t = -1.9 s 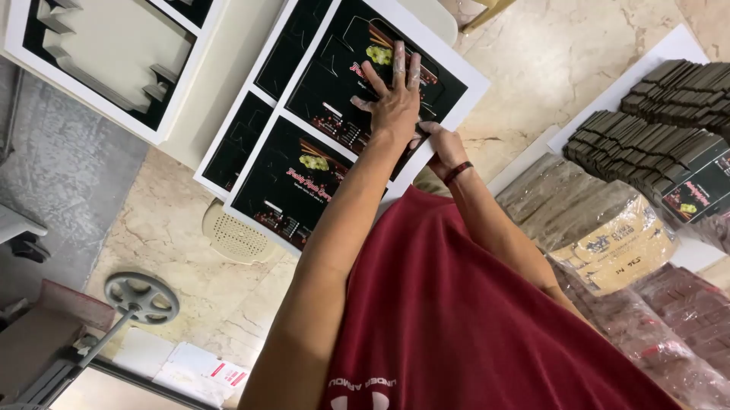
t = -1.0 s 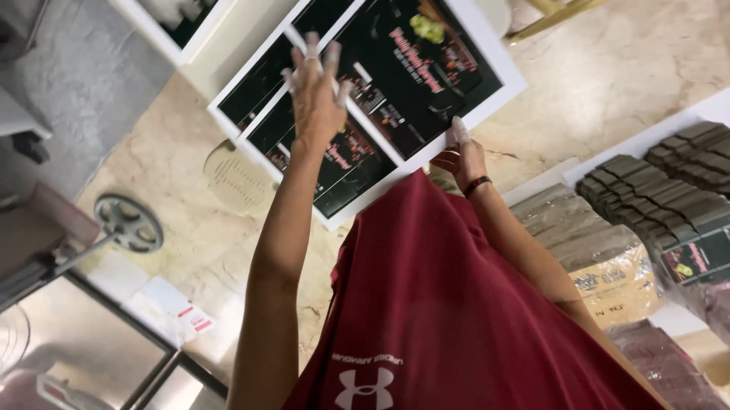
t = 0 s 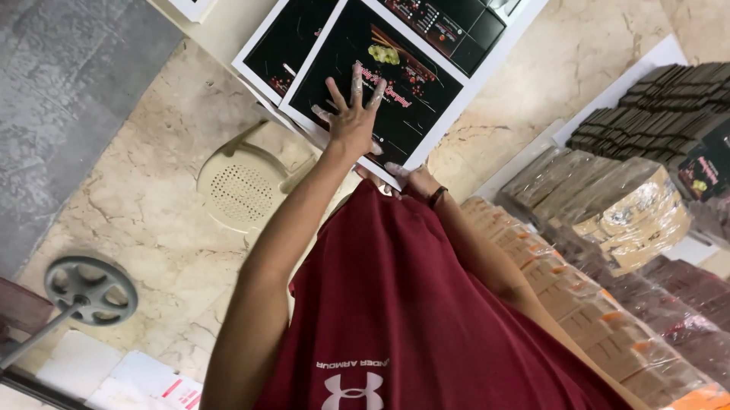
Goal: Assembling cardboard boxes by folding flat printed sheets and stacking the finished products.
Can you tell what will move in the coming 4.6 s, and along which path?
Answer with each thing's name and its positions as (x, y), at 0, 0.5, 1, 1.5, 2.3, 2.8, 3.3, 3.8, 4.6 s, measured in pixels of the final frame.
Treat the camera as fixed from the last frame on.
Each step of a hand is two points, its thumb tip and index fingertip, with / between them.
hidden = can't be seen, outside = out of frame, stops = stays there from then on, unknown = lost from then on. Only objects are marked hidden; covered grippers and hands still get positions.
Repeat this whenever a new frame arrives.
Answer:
bundle of die-cut printed sheets with white border: (420, 43) (415, 39) (413, 36) (418, 34) (404, 33) (416, 30) (418, 58) (458, 48) (398, 50)
left hand: (358, 136)/(383, 80) (401, 135)/(396, 68) (427, 110)/(403, 52) (419, 108)/(413, 46) (395, 117)/(423, 88) (398, 114)/(422, 86) outside outside (384, 136)/(404, 144)
right hand: (386, 163)/(389, 176) (422, 139)/(414, 139) (423, 125)/(430, 139) (428, 113)/(428, 122) (409, 118)/(417, 121) (417, 106)/(430, 101) (464, 90)/(459, 86) (538, 73)/(547, 59) outside

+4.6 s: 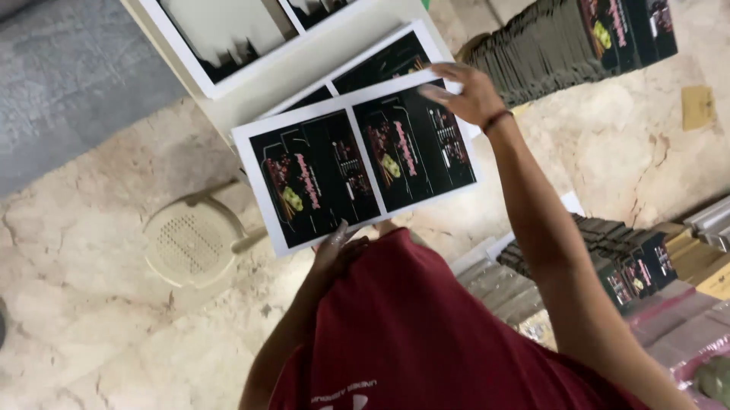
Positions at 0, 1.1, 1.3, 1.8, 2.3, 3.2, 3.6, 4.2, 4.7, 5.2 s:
bundle of die-cut printed sheets with white border: (367, 159) (360, 142) (361, 142) (372, 149) (372, 158) (368, 151) (355, 154) (362, 166) (357, 161) (356, 154)
left hand: (344, 219)/(360, 229) (430, 143)/(415, 104) (416, 169)/(433, 120) (417, 163)/(443, 118) (408, 169)/(444, 154) (394, 146)/(423, 127) (367, 193)/(332, 153) (321, 223)/(349, 178) (325, 217)/(346, 176) (333, 226)/(344, 181)
right hand: (422, 92)/(431, 68) (470, 141)/(461, 168) (433, 161)/(416, 183) (434, 162)/(424, 182) (427, 163)/(423, 186) (421, 170)/(417, 190) (380, 206)/(377, 210) (336, 223)/(337, 232) (331, 222)/(332, 245) (334, 229)/(334, 245)

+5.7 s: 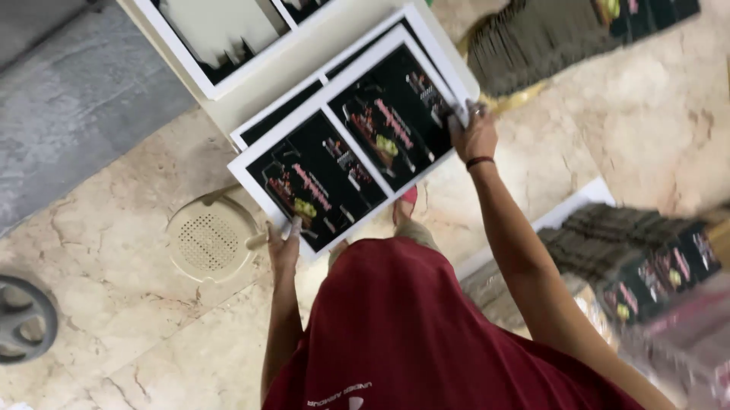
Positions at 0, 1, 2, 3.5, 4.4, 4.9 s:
bundle of die-cut printed sheets with white border: (359, 151) (360, 128) outside outside stops
bunch of flat black printed box blanks: hidden hidden (403, 105) (333, 152) (304, 176) (336, 138)
left hand: (299, 218)/(267, 220) (289, 195)/(262, 205) (231, 82)/(218, 29) (269, 199)/(275, 199) (270, 189)/(216, 166) (308, 164)/(275, 141)
right hand: (451, 117)/(467, 101) (455, 81)/(462, 67) outside (355, 144)/(363, 136) (320, 179)/(318, 178) (397, 126)/(388, 113)

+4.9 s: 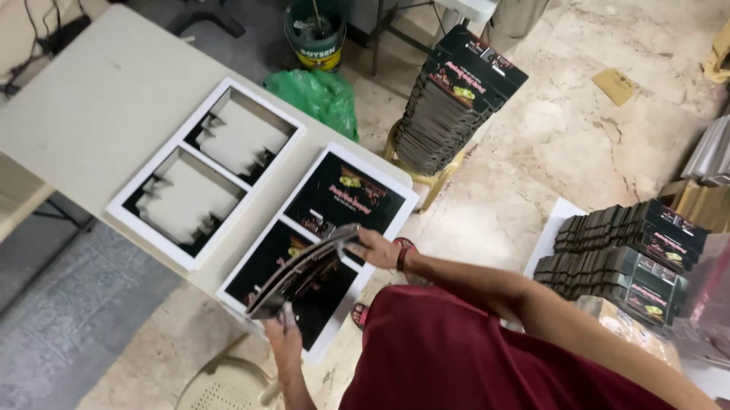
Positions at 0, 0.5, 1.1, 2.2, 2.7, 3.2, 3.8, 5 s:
bunch of flat black printed box blanks: (303, 271) (405, 184) (479, 69) (471, 78) stops
left hand: (285, 304)/(251, 296) (382, 175)/(359, 168) (455, 46)/(433, 29) (344, 210)/(327, 196) (251, 291)/(221, 280) (244, 293)/(229, 285) (231, 297)/(233, 294) (253, 326)/(247, 324)
right hand: (347, 244)/(336, 236) (446, 168)/(442, 171) (524, 74)/(526, 94) (459, 135)/(459, 134) (393, 197)/(397, 194) (397, 200)/(403, 196) (397, 203)/(406, 197) (390, 201)/(399, 196)

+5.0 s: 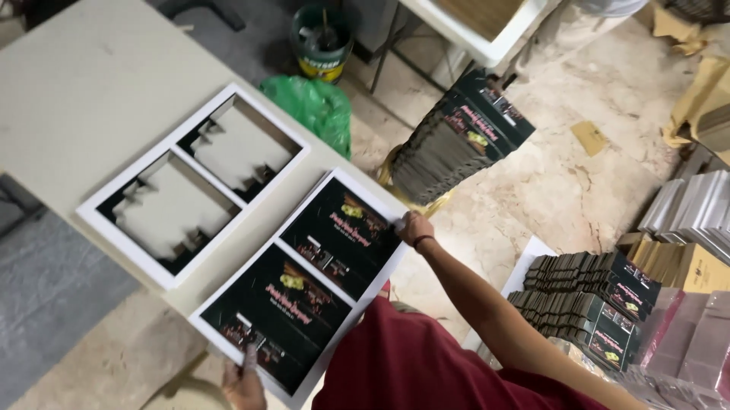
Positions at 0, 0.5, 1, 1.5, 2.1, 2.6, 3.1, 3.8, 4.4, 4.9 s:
bundle of die-cut printed sheets with white border: (315, 273) (318, 270) (316, 268) (318, 267) (317, 269) (326, 264) (333, 287) (328, 281) stops
left hand: (251, 349)/(243, 345) (229, 310)/(210, 299) (226, 301)/(210, 296) (224, 302)/(211, 297) (274, 379)/(267, 362) (301, 388)/(301, 383) (317, 398)/(294, 401) (390, 229)/(343, 225) (380, 250)/(344, 223) (375, 246)/(364, 218)
right hand: (396, 227)/(405, 222) (399, 223)/(407, 220) (399, 222)/(406, 219) (400, 223)/(407, 217) (397, 223)/(407, 222) (412, 225)/(408, 219) (429, 239)/(423, 242) (404, 237)/(411, 236) (389, 238)/(402, 239) (355, 216)/(360, 203)

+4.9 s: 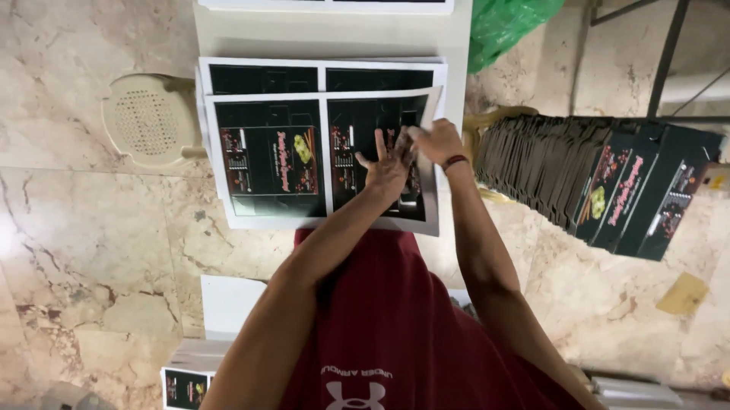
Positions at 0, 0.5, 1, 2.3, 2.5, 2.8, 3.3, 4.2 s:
bundle of die-cut printed sheets with white border: (326, 157) (332, 159) (335, 173) (333, 175) (335, 179) (335, 178) (335, 175) (340, 163)
left hand: (392, 177)/(413, 145) (407, 187)/(420, 147) (347, 115)/(345, 85) (384, 207)/(427, 174) (389, 216)/(426, 179) (401, 216)/(430, 179) (391, 202)/(413, 186) (397, 187)/(433, 164)
right hand: (403, 137)/(424, 130) (436, 119)/(434, 123) (347, 228)/(353, 212) (382, 219)/(378, 248) (383, 225)/(376, 235) (389, 220)/(379, 226) (399, 211)/(387, 212) (403, 207)/(390, 204)

